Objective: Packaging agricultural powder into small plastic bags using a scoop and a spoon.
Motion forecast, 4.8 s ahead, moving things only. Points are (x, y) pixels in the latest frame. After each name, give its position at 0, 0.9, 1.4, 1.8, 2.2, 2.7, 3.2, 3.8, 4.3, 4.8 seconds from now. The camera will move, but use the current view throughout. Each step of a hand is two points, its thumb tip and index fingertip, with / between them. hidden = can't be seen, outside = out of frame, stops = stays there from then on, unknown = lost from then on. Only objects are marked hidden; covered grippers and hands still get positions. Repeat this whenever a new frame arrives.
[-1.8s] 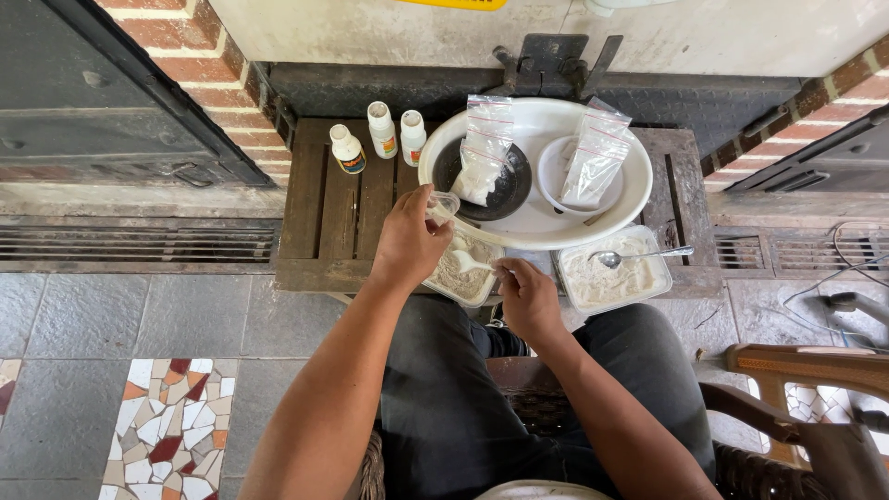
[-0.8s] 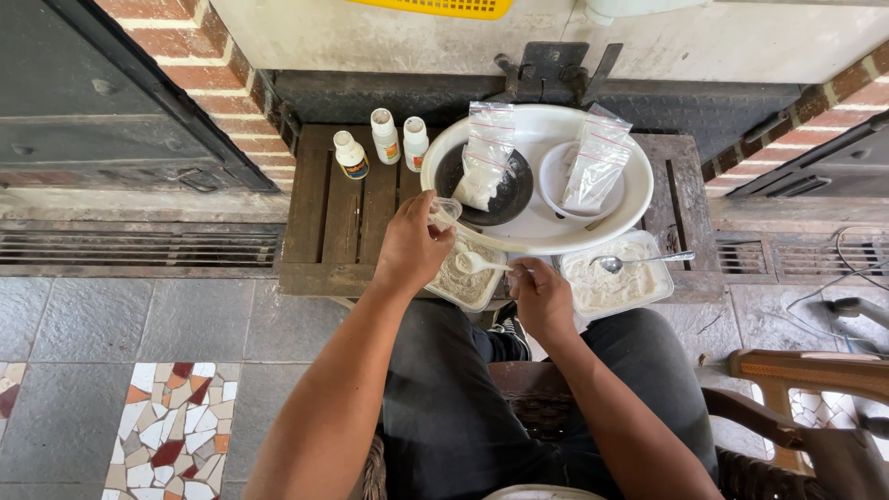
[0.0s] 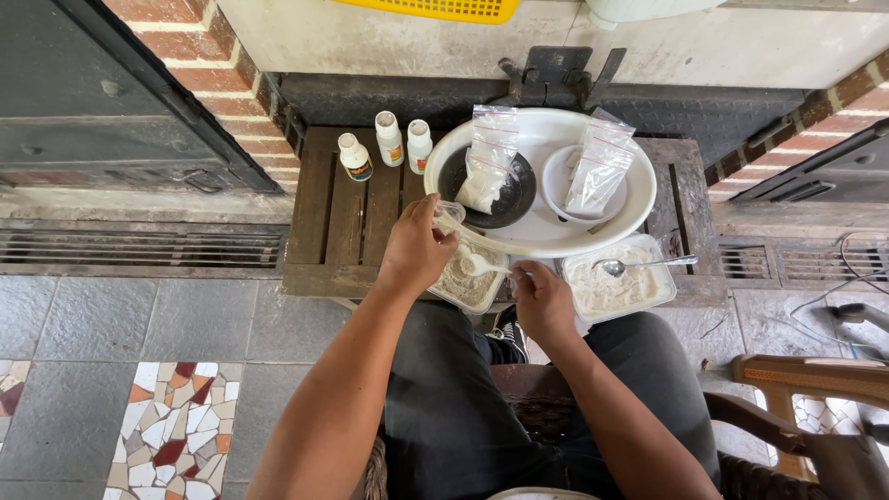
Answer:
small clear plastic bag: (449, 217) (450, 220) (453, 224) (461, 226) (451, 220) (456, 220) (458, 220) (503, 209) (493, 237) (470, 244)
white plastic spoon: (496, 268) (519, 248) (494, 228) (504, 243) (514, 258) (485, 281) (489, 294) stops
left hand: (451, 234)/(434, 198) (452, 238)/(436, 200) (456, 245)/(444, 202) (459, 247)/(451, 205) (455, 239)/(439, 203) (459, 239)/(443, 200) (463, 242)/(446, 196) (456, 240)/(452, 230) (459, 228)/(452, 234) (441, 222)/(450, 202)
right hand: (517, 272)/(512, 268) (579, 252)/(563, 249) (535, 227)/(528, 229) (488, 239)/(478, 247) (547, 274)/(533, 269) (491, 281)/(492, 244) (467, 230)/(470, 230) (515, 215)/(522, 213) (506, 238)/(509, 239) (487, 245)/(489, 244)

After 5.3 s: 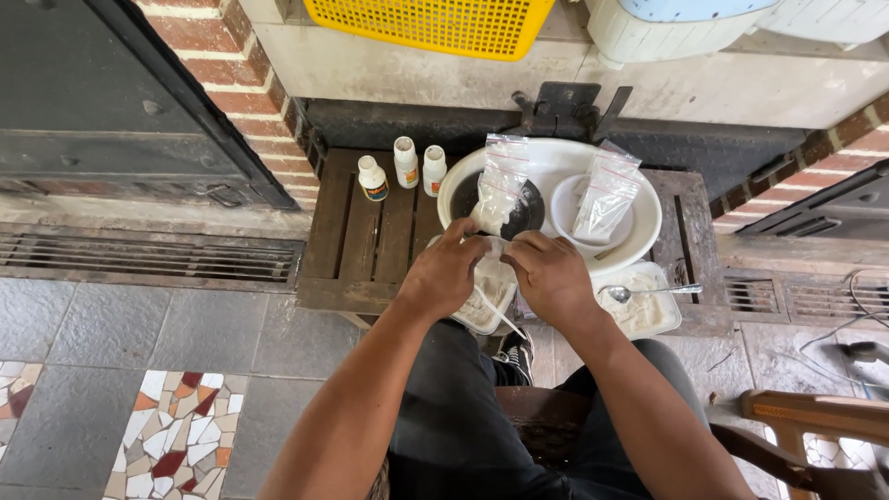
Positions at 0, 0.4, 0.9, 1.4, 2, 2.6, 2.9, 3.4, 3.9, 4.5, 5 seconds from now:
small clear plastic bag: (490, 256) (493, 256) (490, 248) (476, 242) (472, 238) (463, 236) (463, 235) (458, 231) stops
white plastic spoon: (496, 311) (496, 311) (496, 311) (496, 311) (496, 311) (496, 311) (493, 306) (488, 279) (491, 287) (492, 283) (493, 278)
left hand: (471, 258)/(485, 254) (478, 250)/(477, 252) (489, 279)/(459, 208) (491, 262)/(477, 221) (483, 255)/(476, 227) (477, 254)/(460, 226) (473, 256)/(462, 228) (468, 248)/(449, 219) stops
right hand: (508, 250)/(504, 252) (509, 256)/(509, 254) (502, 246)/(505, 246) (481, 250)/(486, 251) (476, 248)/(482, 235) (505, 342)/(510, 300) (506, 337)/(506, 309) (495, 286)/(492, 282) (502, 294)/(500, 290) (504, 298)/(501, 294) (506, 292)/(502, 287)

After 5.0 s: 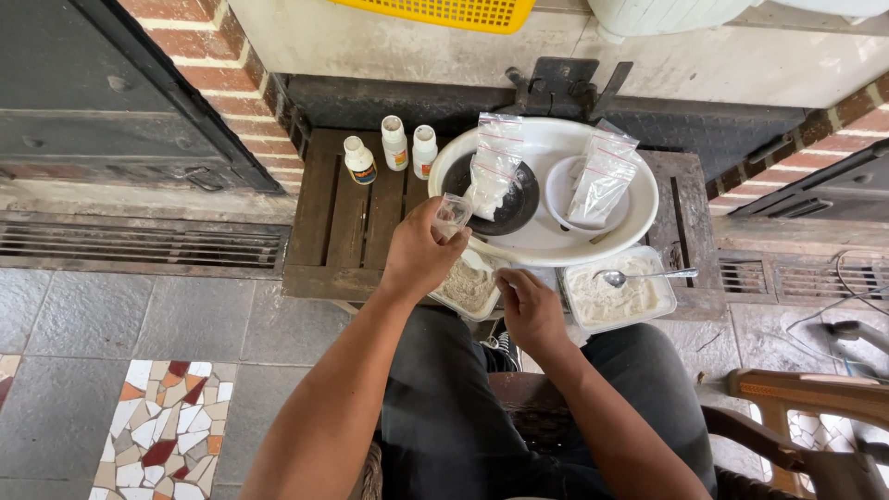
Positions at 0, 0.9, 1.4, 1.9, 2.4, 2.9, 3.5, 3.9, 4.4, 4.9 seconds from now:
white plastic spoon: (488, 268) (487, 270) (489, 274) (492, 275) (512, 269) (537, 236) (535, 258) (466, 275) (461, 262) (462, 261)
left hand: (463, 234)/(438, 204) (459, 232)/(435, 203) (456, 232)/(434, 202) (457, 235)/(435, 203) (457, 233)/(433, 202) (471, 243)/(459, 221) (454, 229)/(439, 215) (450, 226)/(433, 209) (452, 223)/(433, 202) (452, 226)/(431, 202)
right hand: (500, 280)/(495, 275) (497, 282)/(493, 278) (497, 283)/(493, 279) (503, 274)/(499, 271) (548, 270)/(529, 269) (577, 235)/(566, 238) (564, 267)/(552, 261) (475, 278)/(466, 274) (469, 268)/(460, 268) (467, 273)/(459, 269)

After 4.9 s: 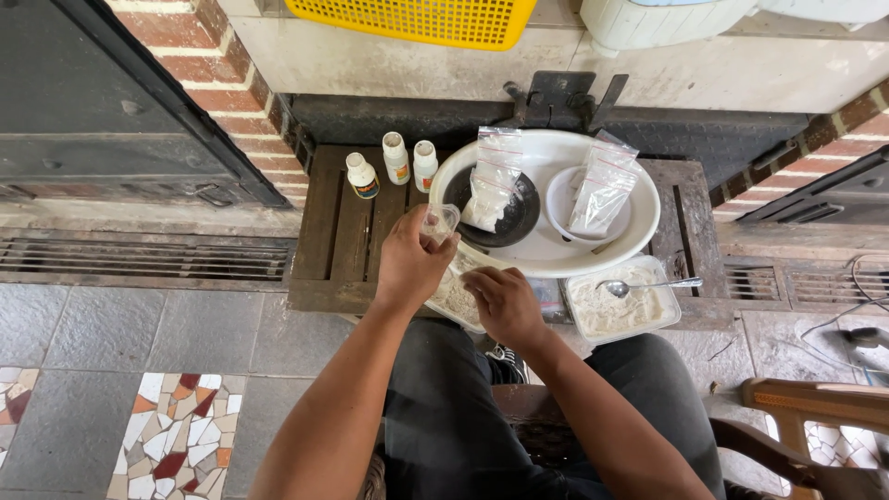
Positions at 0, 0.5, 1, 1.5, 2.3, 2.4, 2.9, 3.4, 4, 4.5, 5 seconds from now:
small clear plastic bag: (439, 224) (439, 224) (443, 228) (444, 227) (446, 229) (446, 228) (447, 228) (446, 229) (446, 230) (453, 235) (461, 240)
white plastic spoon: (460, 275) (449, 288) (479, 292) (465, 299) (471, 302) (474, 302) (493, 288) (494, 291) (503, 288) (538, 261) (476, 257)
left hand: (452, 239)/(431, 215) (450, 236)/(432, 218) (452, 239)/(434, 221) (453, 241)/(436, 224) (456, 245)/(436, 225) (456, 243)/(437, 223) (455, 244)/(437, 226) (454, 242)/(435, 220) (454, 243)/(433, 217) (459, 254)/(444, 229) (467, 260)/(451, 226)
right hand: (469, 284)/(461, 281) (457, 295)/(450, 290) (490, 304)/(484, 300) (479, 312)/(473, 306) (488, 317)/(481, 316) (490, 313)/(482, 317) (505, 304)/(500, 300) (504, 297)/(499, 294) (521, 291)/(515, 288) (592, 265)/(575, 262) (484, 256)/(477, 253)

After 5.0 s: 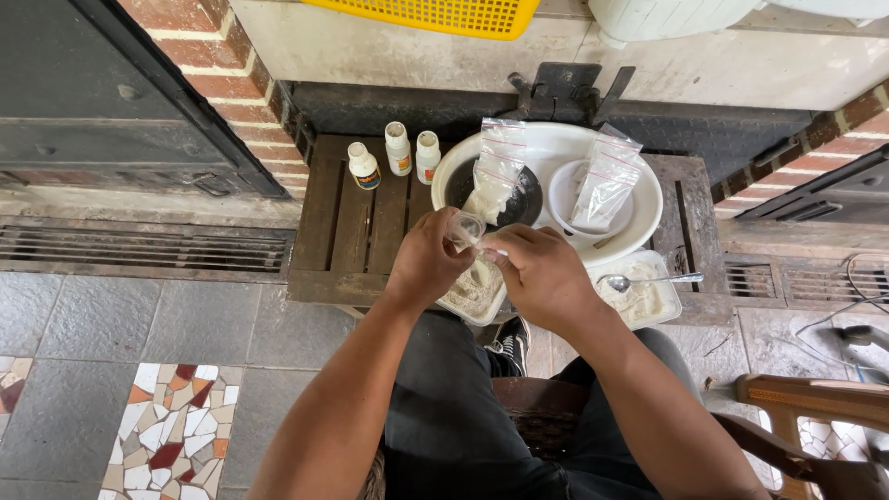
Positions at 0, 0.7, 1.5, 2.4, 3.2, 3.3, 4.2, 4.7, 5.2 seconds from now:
white plastic spoon: (481, 247) (488, 276) (484, 273) (527, 272) (532, 266) (522, 277) (499, 292) (486, 287) (490, 280)
right hand: (489, 246)/(481, 244) (504, 284)/(498, 277) (491, 284)/(488, 281) (571, 278)/(556, 274) (561, 282)/(550, 278) (553, 289)/(542, 286) (511, 306)/(504, 303) (491, 299)/(483, 296) (495, 295)/(489, 292)

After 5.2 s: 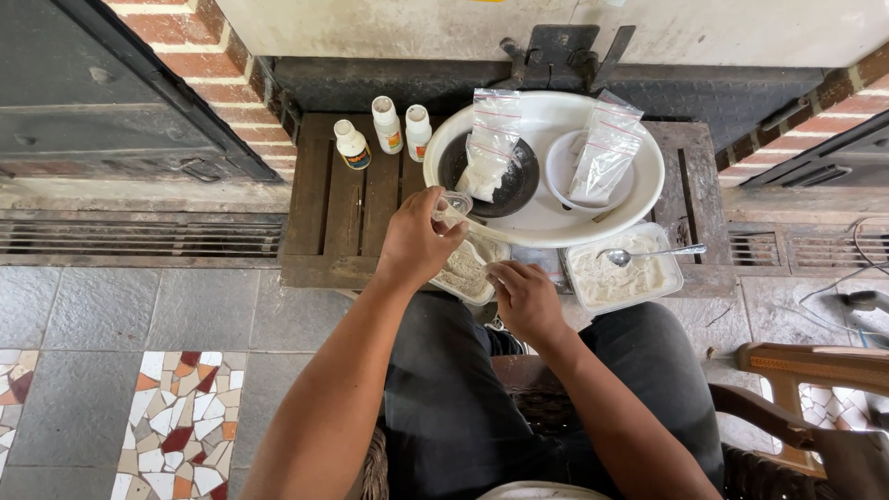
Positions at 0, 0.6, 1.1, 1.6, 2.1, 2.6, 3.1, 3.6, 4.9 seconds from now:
small clear plastic bag: (451, 208) (451, 208) (451, 210) (451, 209) (452, 210) (456, 217) (464, 222) (453, 209) (496, 204)
white plastic spoon: (486, 260) (478, 269) (492, 267) (496, 265) (503, 262) (538, 242) (489, 239) (482, 272) (497, 282)
left hand: (461, 225)/(440, 192) (460, 224)/(439, 191) (459, 227)/(438, 193) (458, 226)/(438, 193) (457, 226)/(439, 192) (460, 237)/(444, 199) (467, 240)/(452, 203) (460, 227)/(442, 190) (467, 235)/(468, 226)
right hand: (492, 275)/(485, 271) (487, 282)/(483, 278) (503, 280)/(499, 276) (512, 271)/(507, 269) (522, 265)/(514, 265) (589, 245)/(571, 241) (498, 257)/(487, 251) (499, 285)/(493, 278) (508, 200)/(513, 202)

